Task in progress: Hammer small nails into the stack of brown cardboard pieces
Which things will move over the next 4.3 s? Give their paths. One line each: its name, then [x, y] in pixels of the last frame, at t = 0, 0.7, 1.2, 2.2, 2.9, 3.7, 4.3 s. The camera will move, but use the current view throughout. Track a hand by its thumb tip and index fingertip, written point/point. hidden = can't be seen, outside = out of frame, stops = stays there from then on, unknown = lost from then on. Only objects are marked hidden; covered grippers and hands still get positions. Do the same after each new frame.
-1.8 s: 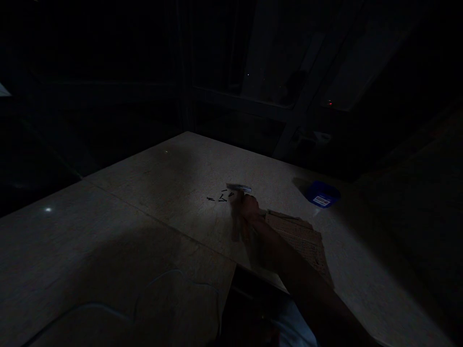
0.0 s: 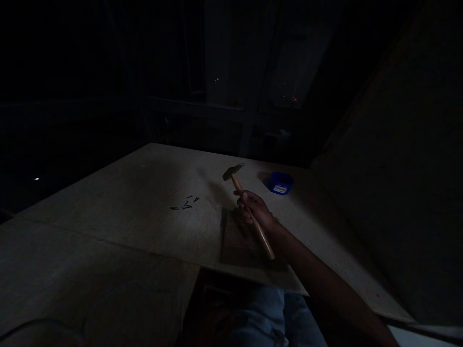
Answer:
hammer with wooden handle: [246, 200] [318, 242] [315, 239] [313, 243] stops
stack of brown cardboard pieces: [250, 239] [250, 239] [250, 239] [250, 239] [250, 239] [265, 241] [264, 240]
left hand: [233, 319]/[236, 322] [239, 242]/[239, 239] [191, 205]/[184, 200] [176, 213]/[179, 214] [226, 233]/[225, 234] [242, 242]/[244, 243] [261, 215]/[261, 221]
right hand: [240, 194]/[234, 198] [308, 228]/[311, 238] [307, 228]/[311, 239] [304, 231]/[306, 238] unknown

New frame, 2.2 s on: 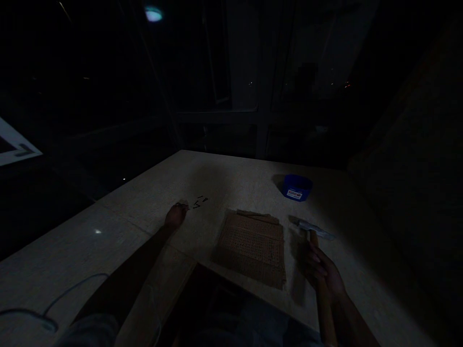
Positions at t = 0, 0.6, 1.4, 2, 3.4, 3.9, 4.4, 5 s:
hammer with wooden handle: [318, 264] [316, 264] [313, 264] [314, 265] [308, 263] stops
stack of brown cardboard pieces: [252, 246] [252, 246] [261, 250] stops
small dark nail: [184, 206] hidden hidden hidden [266, 224] stops
left hand: [186, 210]/[190, 211] [223, 234]/[223, 235] [234, 246]/[236, 247] [259, 221]/[260, 227] [262, 223]/[266, 222] [260, 219]/[263, 220] [259, 221]/[264, 222] [262, 222]/[267, 223]

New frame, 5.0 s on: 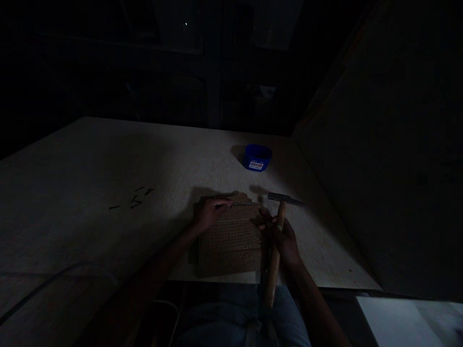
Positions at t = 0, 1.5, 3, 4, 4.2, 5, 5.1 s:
hammer with wooden handle: [278, 237] [277, 238] [258, 225] [261, 226] [260, 232] [268, 233] [269, 235]
left hand: [228, 204]/[234, 204] [232, 206]/[236, 205] [231, 208]/[232, 200] [231, 208]/[231, 202] [231, 208]/[232, 201] [210, 204]/[214, 192] [189, 200]/[192, 189]
right hand: [268, 222]/[275, 222] [268, 223]/[274, 222] [249, 217]/[244, 220] [251, 214]/[248, 223] [255, 213]/[251, 221] [267, 216]/[261, 219] [266, 216]/[261, 219]

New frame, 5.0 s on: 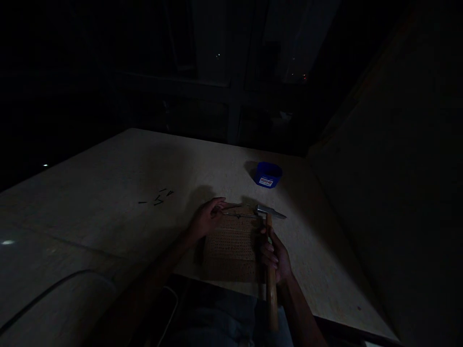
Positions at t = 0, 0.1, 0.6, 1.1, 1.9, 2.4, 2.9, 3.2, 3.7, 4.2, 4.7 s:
hammer with wooden handle: [270, 248] [271, 250] [272, 250] [272, 251] [273, 250] [272, 248] [272, 248] [272, 247] [265, 247] [259, 239] [255, 237]
left hand: [219, 211]/[225, 201] [202, 205]/[206, 196] [157, 207]/[159, 206] [166, 205]/[168, 207] [232, 215]/[237, 214] [232, 219]/[238, 219] [232, 219]/[238, 218] [234, 218]/[237, 215] stops
right hand: [271, 231]/[264, 233] [270, 231]/[264, 233] [270, 233]/[266, 234] [272, 232]/[269, 233] [272, 231]/[268, 233] [272, 230]/[267, 232] [270, 229]/[265, 232] [271, 229]/[265, 231] [261, 226]/[256, 233] [252, 232]/[247, 235] [247, 229]/[243, 231]

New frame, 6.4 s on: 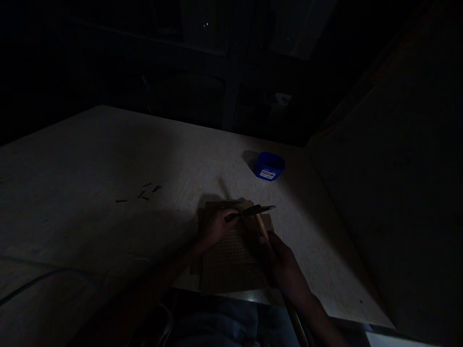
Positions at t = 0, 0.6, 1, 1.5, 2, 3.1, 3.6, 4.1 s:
hammer with wooden handle: [269, 247] [263, 242] [261, 241] [268, 251] [292, 257] [307, 273] stops
left hand: [237, 218]/[240, 214] [236, 218]/[237, 219] [235, 218]/[236, 219] [237, 217]/[238, 219] [237, 217]/[237, 218] [193, 200]/[191, 194] [118, 214]/[120, 202] [123, 201]/[125, 201]
right hand: [261, 237]/[253, 236] [254, 232]/[247, 236] [253, 233]/[246, 235] [261, 233]/[257, 244] [291, 243]/[283, 246] [309, 256]/[303, 258] stops

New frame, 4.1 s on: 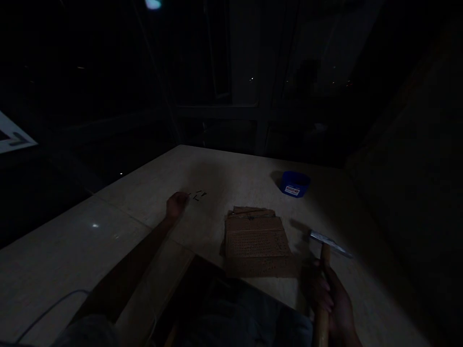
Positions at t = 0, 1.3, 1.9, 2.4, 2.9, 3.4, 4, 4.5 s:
hammer with wooden handle: [323, 283] [303, 285] [299, 286] [297, 291] [298, 292] [307, 289] [268, 239] [259, 233]
small dark nail: [188, 196] [249, 218] stops
left hand: [187, 196]/[188, 197] [247, 218]/[251, 217] [247, 219]/[251, 216] [247, 220]/[252, 219] [247, 220]/[252, 218] stops
right hand: [323, 263]/[317, 266] [291, 266]/[297, 278] [286, 268]/[293, 280] [283, 272]/[290, 283] [283, 272]/[290, 284] [296, 272]/[297, 279] [262, 231]/[257, 238] [253, 227]/[250, 225]

